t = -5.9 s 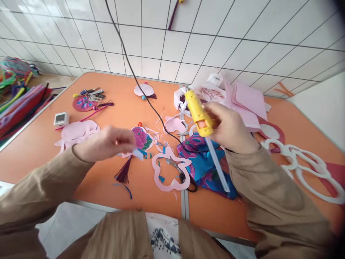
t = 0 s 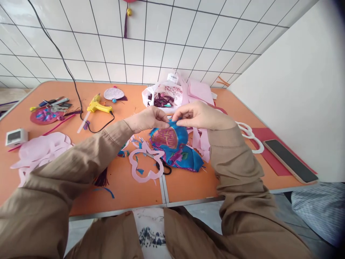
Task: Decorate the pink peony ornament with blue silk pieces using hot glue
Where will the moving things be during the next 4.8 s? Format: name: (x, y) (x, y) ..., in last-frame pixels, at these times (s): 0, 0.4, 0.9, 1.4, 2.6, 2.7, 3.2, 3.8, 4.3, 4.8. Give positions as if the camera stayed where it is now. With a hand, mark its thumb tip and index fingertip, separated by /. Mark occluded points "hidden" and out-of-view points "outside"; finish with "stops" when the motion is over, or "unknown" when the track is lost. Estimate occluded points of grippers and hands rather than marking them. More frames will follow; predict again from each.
black-handled scissors: (164, 167) (164, 167) (164, 167) (164, 167) (164, 167) (164, 167) (164, 167) (164, 167) (164, 165) (164, 159)
blue silk piece with orange and purple pattern: (168, 137) (157, 130) (157, 128) (155, 133) (153, 127) (151, 131) (146, 133) (141, 123) (132, 107) (118, 95)
left hand: (172, 128)/(170, 125) (152, 126)/(145, 126) (148, 132)/(142, 128) (155, 125)/(153, 128) (153, 125)/(151, 124) (153, 125)/(152, 123) (153, 128)/(152, 128) (144, 104)/(140, 112) (120, 88)/(124, 98) (104, 71)/(104, 82)
right hand: (176, 125)/(173, 124) (173, 127)/(173, 122) (169, 120)/(167, 110) (160, 111)/(154, 105) (154, 119)/(156, 117) (155, 119)/(151, 110) (154, 119)/(151, 104) (157, 141)/(158, 140) (168, 165)/(169, 170) (171, 162)/(167, 159)

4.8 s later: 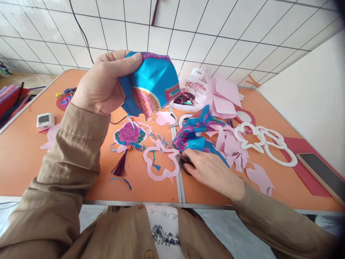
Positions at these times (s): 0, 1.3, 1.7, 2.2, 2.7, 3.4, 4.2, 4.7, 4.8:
black-handled scissors: (181, 158) (221, 110) (192, 112) (184, 120) (183, 123) (183, 127) (180, 130) stops
blue silk piece with orange and purple pattern: (151, 84) (152, 109) (151, 105) (151, 115) (151, 117) (143, 123) (143, 128) stops
left hand: (140, 56)/(142, 68) (159, 107)/(161, 95) (155, 100)/(167, 76) (156, 114)/(167, 92) (157, 114)/(170, 97) (153, 120)/(167, 106) (153, 125)/(170, 112) (155, 127)/(170, 111) (155, 127)/(171, 114)
right hand: (189, 161)/(184, 158) (234, 131)/(195, 120) (197, 123)/(172, 111) (188, 134)/(166, 123) (179, 137)/(167, 126) (178, 142)/(168, 131) (178, 149)/(169, 139) (177, 145)/(170, 139) (177, 145)/(170, 140)

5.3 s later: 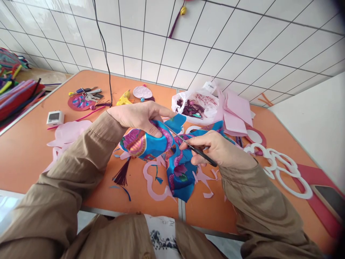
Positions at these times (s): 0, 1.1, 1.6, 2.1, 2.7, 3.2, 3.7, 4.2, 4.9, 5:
black-handled scissors: (189, 145) (205, 148) (219, 116) (206, 129) (188, 117) (186, 121) (169, 132) stops
blue silk piece with orange and purple pattern: (150, 142) (158, 141) (195, 145) (158, 137) stops
small plain blue silk piece: (175, 123) (183, 127) (197, 120) (176, 105) (170, 131) (159, 117) (151, 108) (154, 111) stops
left hand: (166, 113)/(169, 104) (186, 122)/(179, 123) (194, 115)/(188, 123) (170, 104)/(169, 109) (171, 126)/(169, 135) (164, 116)/(156, 121) (159, 109)/(153, 108) (162, 113)/(156, 110) stops
right hand: (185, 164)/(180, 152) (207, 172)/(197, 156) (202, 131)/(204, 121) (192, 134)/(198, 124) (174, 132)/(177, 121) (188, 126)/(174, 129) (171, 137)/(160, 142) (169, 138)/(159, 142) (166, 137)/(161, 142) (165, 137)/(161, 142)

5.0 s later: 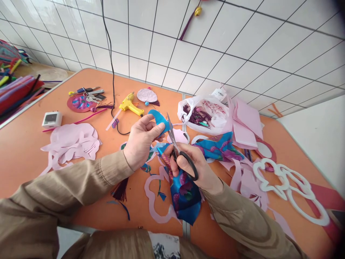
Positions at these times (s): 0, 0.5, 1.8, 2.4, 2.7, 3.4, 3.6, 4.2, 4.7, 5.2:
small plain blue silk piece: (160, 121) (160, 120) (160, 117) (159, 121) (158, 121) (157, 120) (158, 122) (165, 128) (165, 130) (164, 126)
left hand: (169, 124)/(161, 119) (169, 124)/(161, 117) (170, 124)/(165, 113) (166, 118)/(161, 119) unknown
right hand: (174, 154)/(167, 156) (169, 156)/(167, 156) (174, 156)/(171, 159) (174, 157)/(172, 162) (171, 158)/(172, 162) (173, 161)/(171, 164) (190, 161)/(175, 165) (183, 157)/(174, 162) (181, 157)/(173, 163) (176, 158)/(174, 163)

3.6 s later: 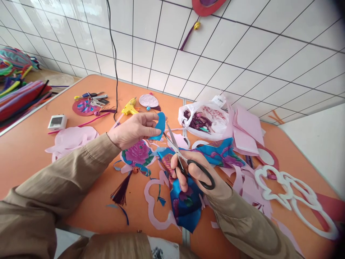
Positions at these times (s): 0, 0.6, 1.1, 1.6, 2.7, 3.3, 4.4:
black-handled scissors: (180, 155) (179, 154) (177, 153) (178, 154) (199, 139) (203, 141) (183, 152)
small plain blue silk piece: (159, 127) (165, 132) (165, 134) (165, 131) (170, 154) (174, 148) (171, 138)
left hand: (165, 136)/(167, 122) (172, 141)/(171, 127) (171, 143)/(172, 127) (168, 141)/(170, 127) (173, 162)/(181, 134) (182, 157)/(174, 154) (174, 143)/(166, 139)
right hand: (188, 165)/(174, 169) (182, 161)/(173, 166) (180, 161)/(173, 167) (175, 161)/(174, 167) (175, 156)/(184, 144) (180, 150)/(188, 142) (185, 164)/(170, 160)

